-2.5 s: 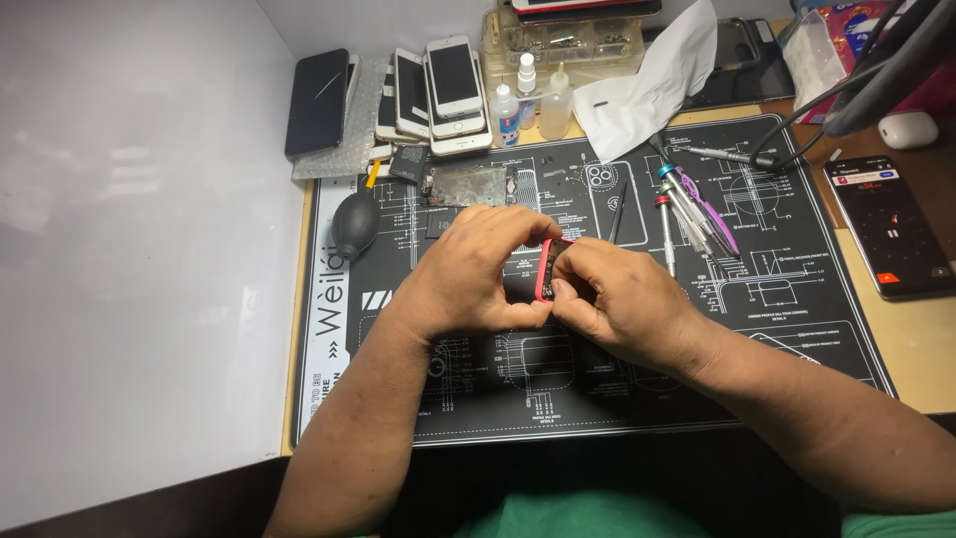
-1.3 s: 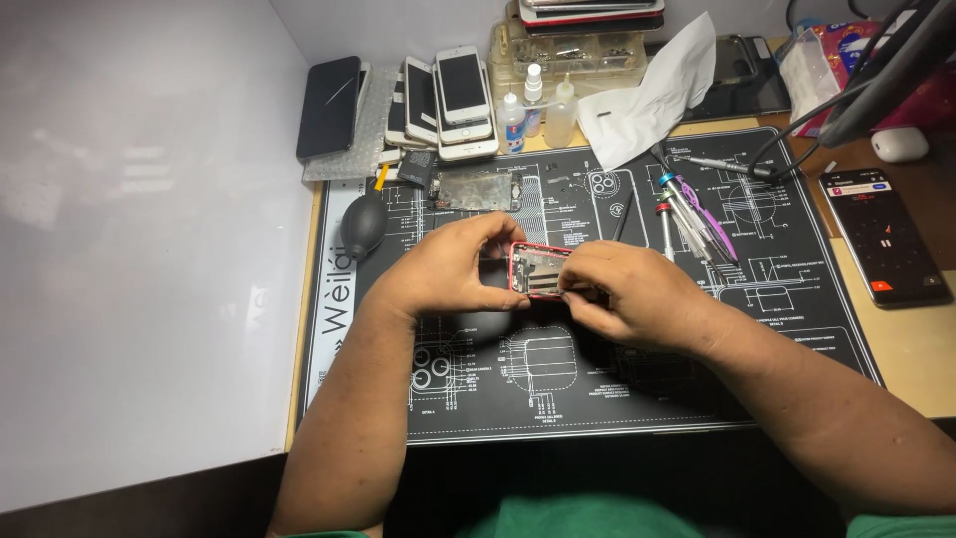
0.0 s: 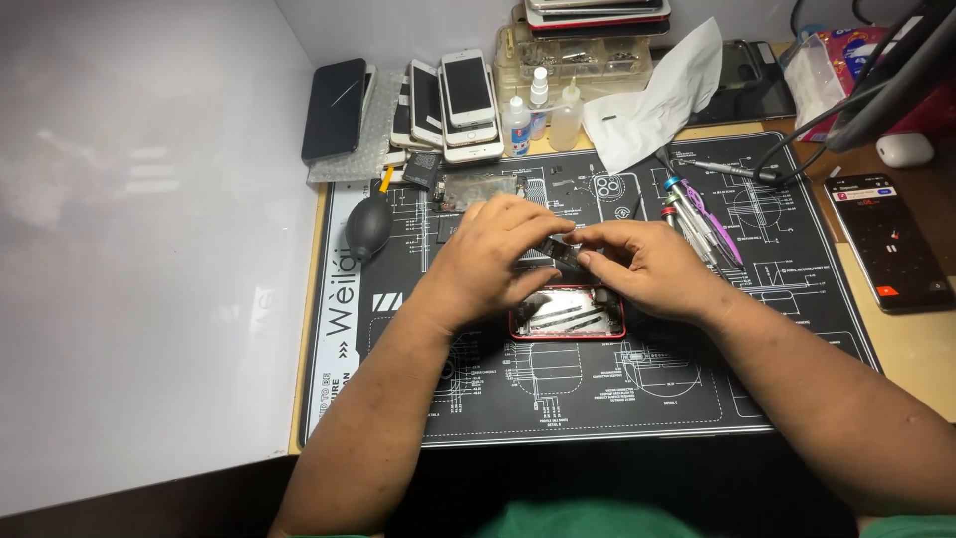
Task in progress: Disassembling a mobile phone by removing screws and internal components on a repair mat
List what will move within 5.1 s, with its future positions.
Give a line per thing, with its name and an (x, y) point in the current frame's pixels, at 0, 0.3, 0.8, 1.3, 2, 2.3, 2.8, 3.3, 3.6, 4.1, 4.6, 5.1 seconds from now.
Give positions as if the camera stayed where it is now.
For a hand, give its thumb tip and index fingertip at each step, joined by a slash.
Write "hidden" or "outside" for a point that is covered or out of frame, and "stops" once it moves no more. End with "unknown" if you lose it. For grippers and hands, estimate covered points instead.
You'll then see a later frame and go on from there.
phone logic board: (557, 253) (559, 262) (469, 219) (473, 232) (481, 218) (482, 219) (482, 219) (481, 223) (481, 224) (479, 229) (479, 228) (468, 228)
left hand: (554, 274)/(567, 226) (555, 267)/(562, 250) (465, 230)/(465, 212) (482, 248)/(484, 215) (487, 232)/(486, 210) (485, 232)/(486, 211) (484, 235)/(487, 209) (475, 237)/(482, 212) (472, 236)/(481, 212) (478, 241)/(483, 218) (479, 242)/(483, 218) (505, 243)/(512, 212)
right hand: (587, 255)/(569, 239) (585, 261)/(568, 211) (591, 249)/(582, 199) (594, 254)/(583, 199) (593, 259)/(583, 197) (596, 257)/(586, 194) (596, 257)/(586, 194) (601, 255)/(591, 192) (598, 260)/(586, 198) (596, 267)/(578, 218) (597, 356)/(561, 260) (598, 326)/(562, 235)

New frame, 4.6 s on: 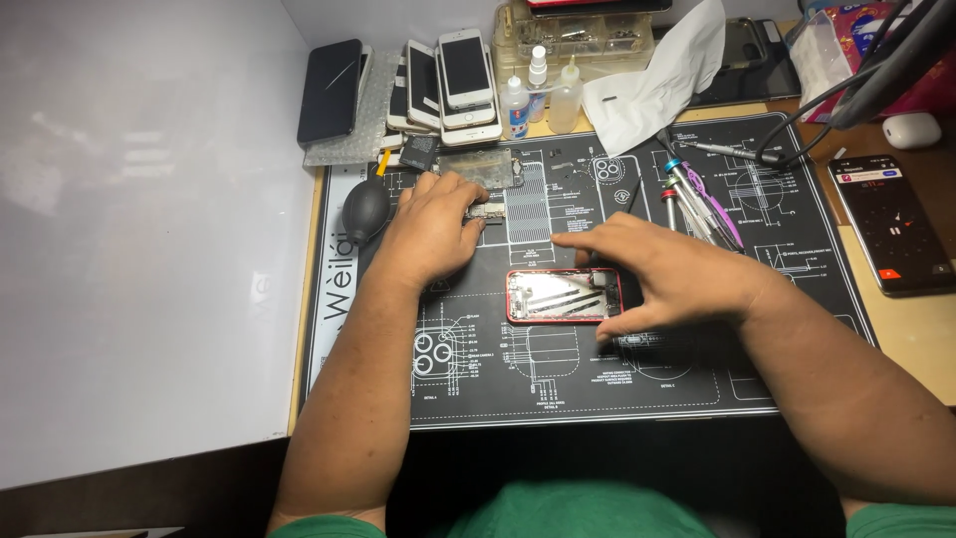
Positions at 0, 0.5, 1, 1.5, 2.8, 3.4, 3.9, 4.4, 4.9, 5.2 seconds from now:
red phone housing: (565, 296) (565, 289) (564, 287) (554, 290) (541, 284) (541, 284) (532, 297) (535, 306) stops
small rear camera module: (599, 278) (600, 273) (599, 272) (589, 276) (569, 264) (570, 264) (551, 260) hidden hidden hidden
left hand: (478, 227)/(482, 202) (504, 227)/(512, 196) (504, 227)/(513, 207) (506, 229)/(515, 209) (524, 248)/(533, 238) (537, 261)/(540, 255) (530, 275)/(523, 270) (532, 281)/(523, 282) stops
right hand: (596, 340)/(560, 244) (598, 310)/(562, 219) (593, 309)/(563, 217) (585, 316)/(552, 222) (611, 240)/(617, 239) (614, 241)/(622, 243) (580, 263)/(579, 241) (563, 276)/(566, 263) (561, 276)/(562, 264) (559, 285)/(559, 265)

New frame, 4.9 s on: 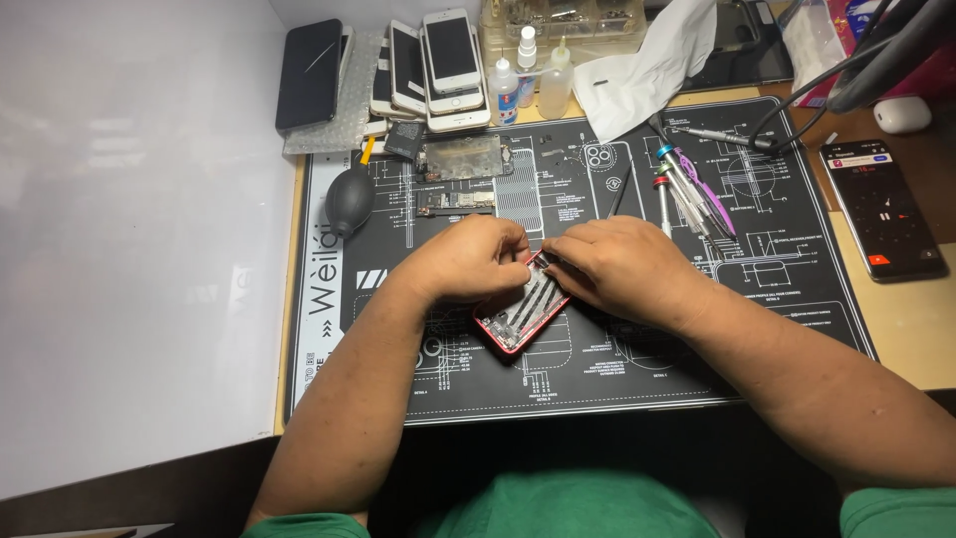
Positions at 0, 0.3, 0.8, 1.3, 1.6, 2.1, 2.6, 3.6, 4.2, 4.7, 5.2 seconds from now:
small rear camera module: hidden hidden (545, 259) (544, 258) (547, 257) (554, 255) (560, 253) (580, 248) (580, 230) (627, 163) (634, 110)
left hand: (525, 273)/(519, 274) (527, 274)/(520, 275) (523, 276)/(518, 275) (525, 276)/(518, 275) (525, 276)/(518, 275) (526, 277)/(519, 276) (526, 278)/(520, 277) (526, 276)/(521, 275) (527, 275)/(522, 274) (522, 275)/(525, 271) (521, 261)/(526, 254)
right hand: (554, 266)/(555, 253) (552, 275)/(552, 254) (550, 262)/(554, 250) (549, 263)/(553, 251) (546, 266)/(556, 251) (546, 267)/(556, 255) (567, 256)/(563, 247) (584, 260)/(567, 245) (584, 247)/(577, 225) (640, 175)/(633, 146) (644, 113)/(637, 101)

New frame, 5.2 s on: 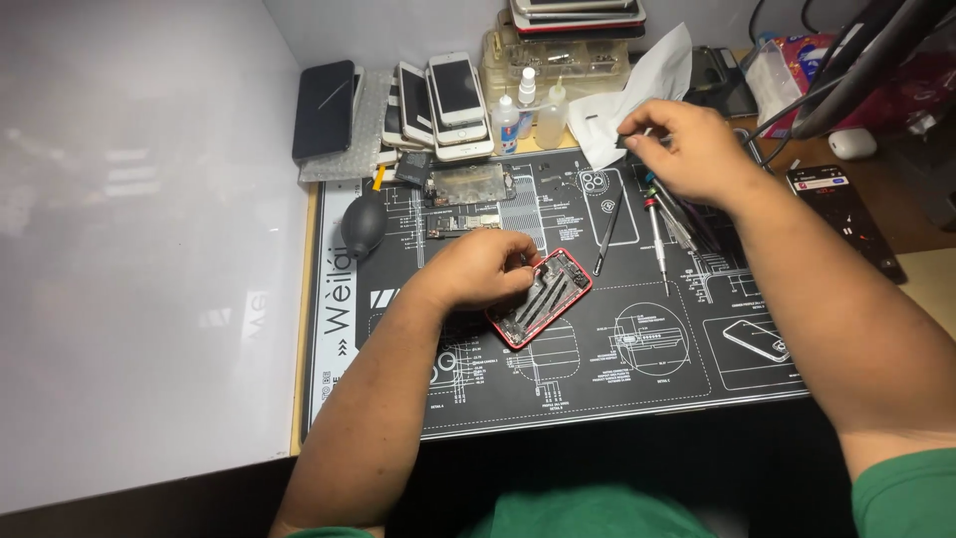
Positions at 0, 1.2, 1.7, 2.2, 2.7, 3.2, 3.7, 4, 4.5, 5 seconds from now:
red phone housing: (538, 299) (535, 299) (531, 288) (544, 234) (554, 244) (559, 251) (564, 255) (567, 252) (566, 248) (579, 235)
small rear camera module: (623, 140) (583, 161) stops
small black flex cable: hidden hidden hidden hidden hidden (541, 207) (544, 208) (543, 207) (547, 200) (465, 165)
left hand: (529, 277)/(531, 271) (525, 281)/(527, 274) (522, 270)/(521, 256) (516, 234)/(509, 176) (531, 235)/(528, 225) (529, 225)/(525, 223) (526, 221)/(522, 219) (528, 220)/(522, 217) (532, 210)/(526, 209) (450, 176)/(444, 179)
right hand: (633, 144)/(626, 133) (593, 162)/(586, 153) (603, 184)/(602, 177) (576, 228)/(567, 184) (572, 226)/(564, 190) (575, 228)/(560, 194) (571, 228)/(557, 200) (573, 226)/(558, 202) (576, 226)/(557, 205) (597, 209)/(582, 179)

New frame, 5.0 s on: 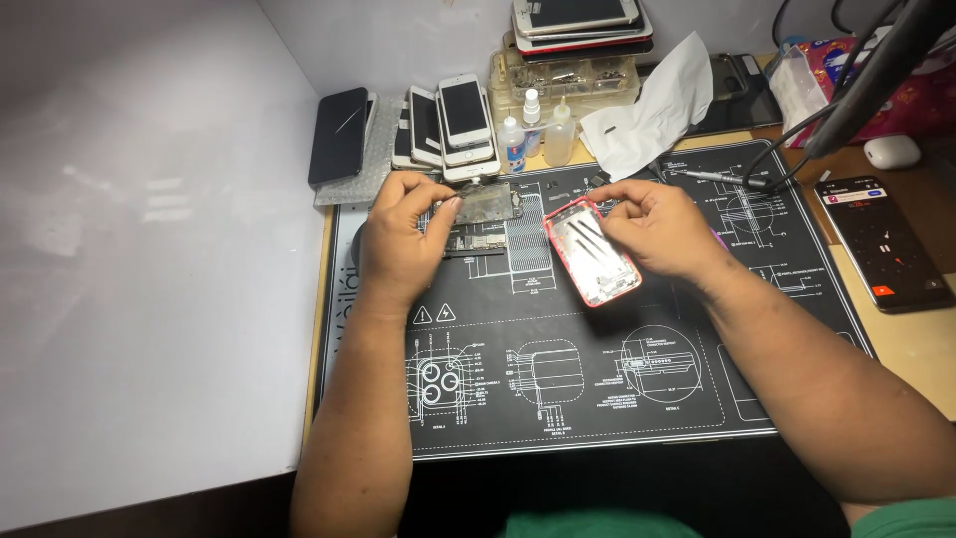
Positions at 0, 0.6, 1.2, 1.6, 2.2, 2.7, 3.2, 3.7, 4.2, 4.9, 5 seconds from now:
red phone housing: (592, 253) (591, 257) (569, 261) (559, 247) (546, 255) (545, 255) (544, 256) (538, 283) (534, 295) stops
small black flex cable: (466, 190) (485, 203) (496, 203) stops
silver screwdriver with red cap: hidden hidden hidden hidden hidden hidden hidden hidden (668, 262) (642, 214) (640, 216)
left hand: (454, 200)/(449, 202) (470, 218)/(475, 209) (471, 209)/(474, 191) (525, 253)/(523, 211) (518, 247)/(533, 234) (513, 248)/(528, 231) (511, 247)/(525, 228) (506, 264)/(524, 257) (501, 279)/(521, 273) (507, 270)/(518, 265) (499, 268)/(514, 268)
right hand: (609, 226)/(594, 196) (607, 228)/(590, 198) (596, 247)/(579, 199) (584, 240)/(586, 189) (576, 238)/(582, 212) (579, 244)/(583, 217) (580, 247)/(583, 217) (592, 225)/(595, 235) (655, 251)/(682, 256) (656, 208)/(643, 213) (643, 220)/(648, 211)

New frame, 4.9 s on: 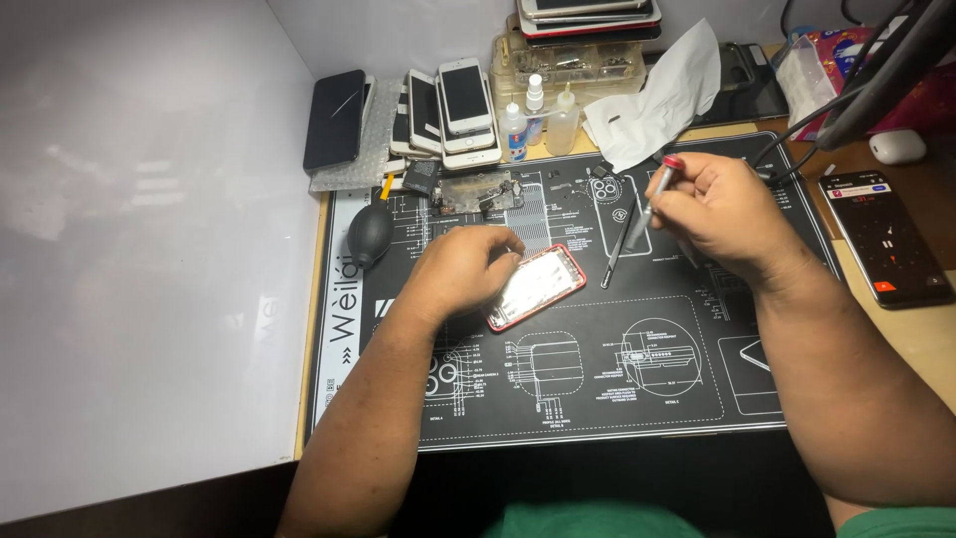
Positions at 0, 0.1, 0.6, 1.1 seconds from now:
silver screwdriver with red cap: (651, 203) (650, 206) (593, 247) (581, 289)
right hand: (663, 198)/(650, 203) (650, 210)/(656, 201) (602, 253)/(587, 221) (584, 298)/(567, 259)

